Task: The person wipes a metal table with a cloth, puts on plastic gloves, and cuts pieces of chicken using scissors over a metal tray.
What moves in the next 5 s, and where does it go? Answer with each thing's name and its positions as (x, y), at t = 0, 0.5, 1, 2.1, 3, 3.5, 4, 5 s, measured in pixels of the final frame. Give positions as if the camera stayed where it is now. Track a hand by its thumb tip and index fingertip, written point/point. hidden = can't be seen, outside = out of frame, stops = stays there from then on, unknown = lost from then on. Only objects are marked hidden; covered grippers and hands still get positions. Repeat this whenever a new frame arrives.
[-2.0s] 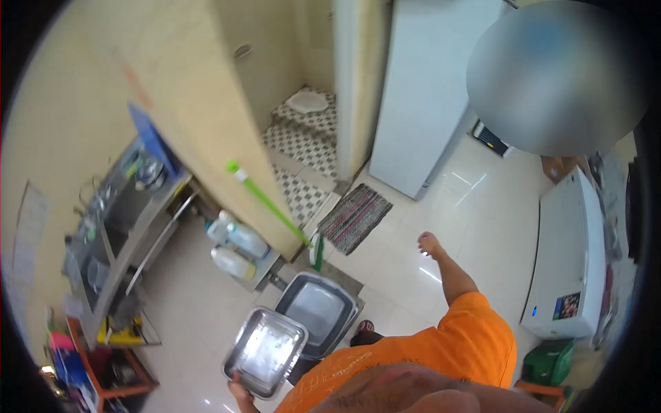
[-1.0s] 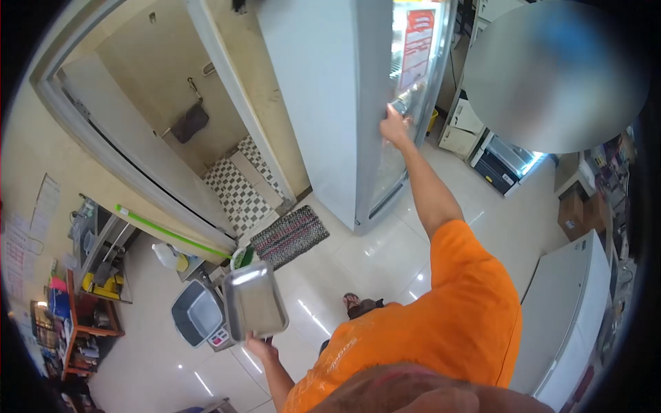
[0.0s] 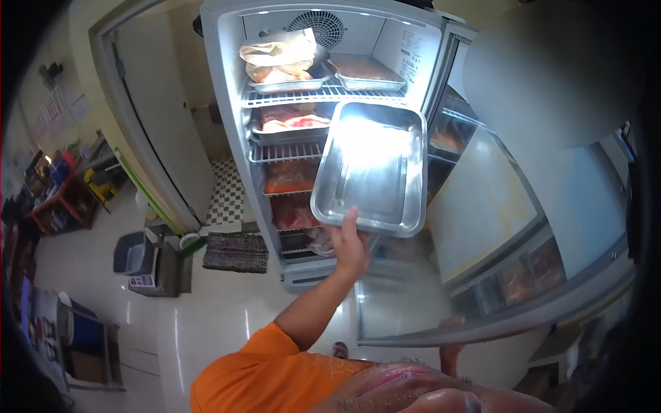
clean empty steel tray: (371, 168) (375, 165) (360, 119) hidden hidden hidden hidden hidden
glass fridge door: (485, 217) (479, 215) (459, 208) hidden hidden hidden hidden hidden
left hand: (348, 214)/(331, 201) (381, 197)/(342, 194) (303, 271)/(298, 265) unknown
right hand: (451, 330)/(446, 323) (442, 322)/(441, 314) (415, 325)/(420, 314) (135, 321)/(136, 321) (98, 373)/(100, 373) unknown

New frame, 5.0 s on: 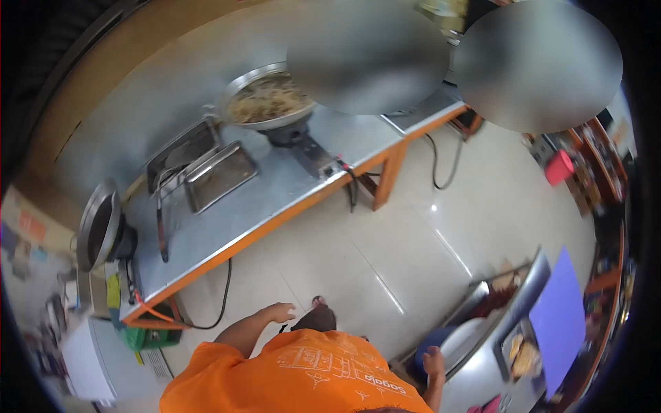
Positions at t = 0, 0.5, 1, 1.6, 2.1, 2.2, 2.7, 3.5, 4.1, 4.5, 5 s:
round fine-mesh skimmer: hidden hidden (172, 155) (163, 155) (139, 131) (143, 110) (262, 62) (273, 80) (289, 62) (290, 69) (280, 53)
left hand: (296, 318)/(296, 309) (240, 291)/(235, 287) (264, 359)/(263, 364) (188, 352)/(188, 352) (197, 324)/(196, 321) (199, 318)/(199, 314) (223, 312)/(221, 310) (267, 264)/(265, 262) (339, 287)/(335, 288) (332, 275)/(326, 277) (304, 280)/(298, 280)
right hand: (423, 354)/(428, 348) (284, 217)/(278, 213) (182, 222)/(182, 226) (189, 204)/(190, 196) (162, 175)/(165, 177) (166, 153)/(169, 154) (305, 81)/(309, 84) (331, 70)/(330, 74) (352, 47)/(354, 51) (359, 52)/(356, 52) (351, 49)/(346, 48)

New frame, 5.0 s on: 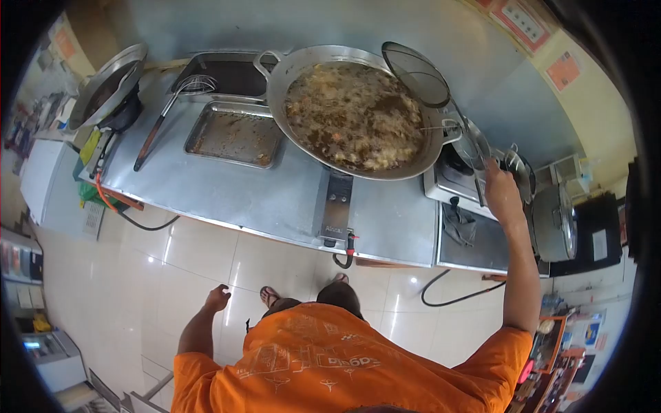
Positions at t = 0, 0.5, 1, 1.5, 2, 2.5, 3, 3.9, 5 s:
round fine-mesh skimmer: (415, 74) (385, 94) (378, 89) (412, 78) (409, 94) (385, 83) (367, 81) (416, 72) (352, 58)
left hand: (230, 295)/(227, 288) (283, 319)/(278, 316) (287, 321)/(282, 318) (247, 305)/(244, 301) (256, 295)/(253, 290) (289, 313)/(284, 311) (298, 343)/(293, 342) (217, 343)/(214, 339) (151, 297)/(153, 293)
right hand: (491, 174)/(490, 164) (478, 139)/(472, 142) (480, 133)/(477, 138) (485, 146)/(485, 150) (506, 179)/(501, 167) (482, 128)/(480, 133) (475, 119)/(474, 125) (485, 183)/(482, 181) (318, 85)/(312, 87)

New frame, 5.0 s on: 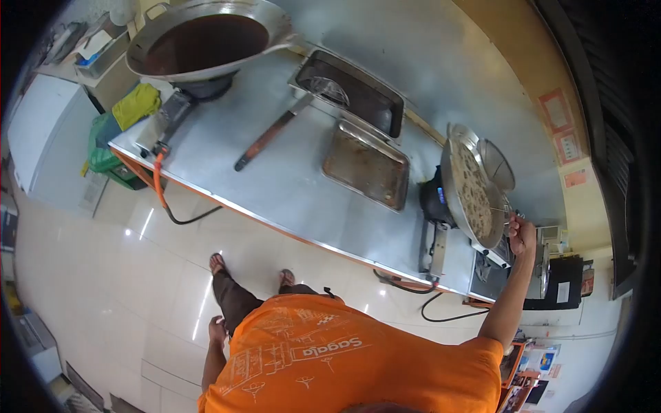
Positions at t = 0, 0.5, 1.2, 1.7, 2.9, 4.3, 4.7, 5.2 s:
round fine-mesh skimmer: (496, 165) (377, 79) (338, 88) (338, 88) hidden hidden hidden hidden
greasy shallow steel tray: (367, 165) (367, 165) (369, 167) (324, 147) stops
left hand: (221, 321)/(221, 316) (143, 255)/(144, 249) (172, 255)/(174, 249) (357, 293)/(359, 288) (413, 412)/(411, 412) outside (440, 375)/(438, 374) (446, 373)/(444, 373)
right hand: (516, 215)/(512, 213) (371, 146)/(374, 147) (395, 199)/(407, 204) (392, 279)/(394, 269) outside outside outside outside

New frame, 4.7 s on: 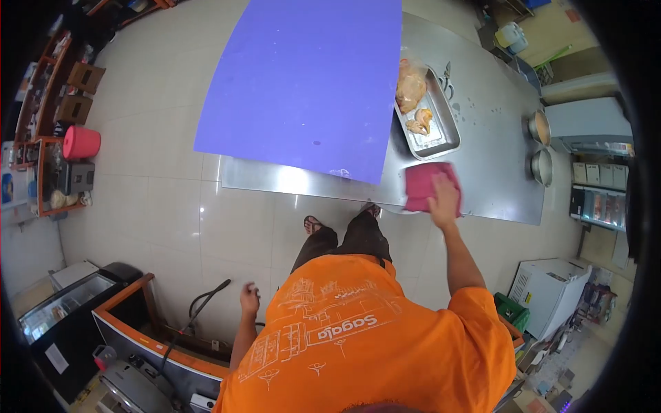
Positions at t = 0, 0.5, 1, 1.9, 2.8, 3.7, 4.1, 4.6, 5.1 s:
red cloth: (432, 188) (299, 185) (343, 193) (482, 113) (490, 200) (318, 178) (318, 178) hidden hidden
left hand: (257, 288)/(255, 284) (247, 296)/(245, 290) (256, 274)/(255, 268) (351, 254)/(348, 247) (295, 276)/(291, 269) (307, 276)/(303, 269) (364, 244)/(363, 237) (525, 241)/(525, 239) (560, 275)/(559, 276)
right hand: (428, 196)/(435, 175) (290, 197)/(275, 177) (337, 205)/(325, 185) (478, 113)/(483, 102) (483, 197)/(491, 188) (360, 237)/(350, 227) (491, 272)/(494, 265) (511, 290)/(511, 286) (494, 324)/(493, 326)

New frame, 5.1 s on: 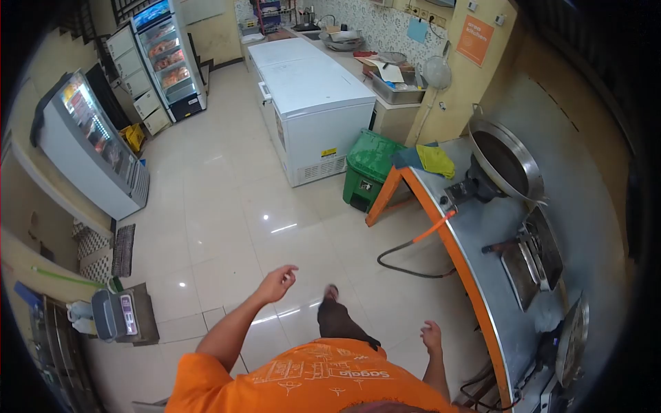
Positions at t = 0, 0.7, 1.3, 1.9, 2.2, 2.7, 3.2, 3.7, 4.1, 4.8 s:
clear plastic glove: hidden hidden (385, 74) (407, 99) (406, 83) (378, 59) (316, 67) (291, 74) (297, 78) (304, 59)
left hand: (295, 278)/(296, 270) (272, 183)/(271, 180) (277, 104)/(278, 102) (294, 80)/(293, 80) (299, 73)/(299, 73) (321, 65)/(322, 63) (310, 60)/(311, 62) (289, 68)/(286, 71) (298, 78)/(296, 79) (295, 67)/(293, 67)
right hand: (422, 329)/(423, 322) (345, 116)/(343, 114) (383, 76)/(384, 76) (411, 92)/(414, 95) (414, 75)/(416, 78) (383, 57)/(381, 58) (323, 70)/(319, 72) (316, 81)/(314, 83) (300, 75)/(299, 77) (309, 60)/(309, 62)

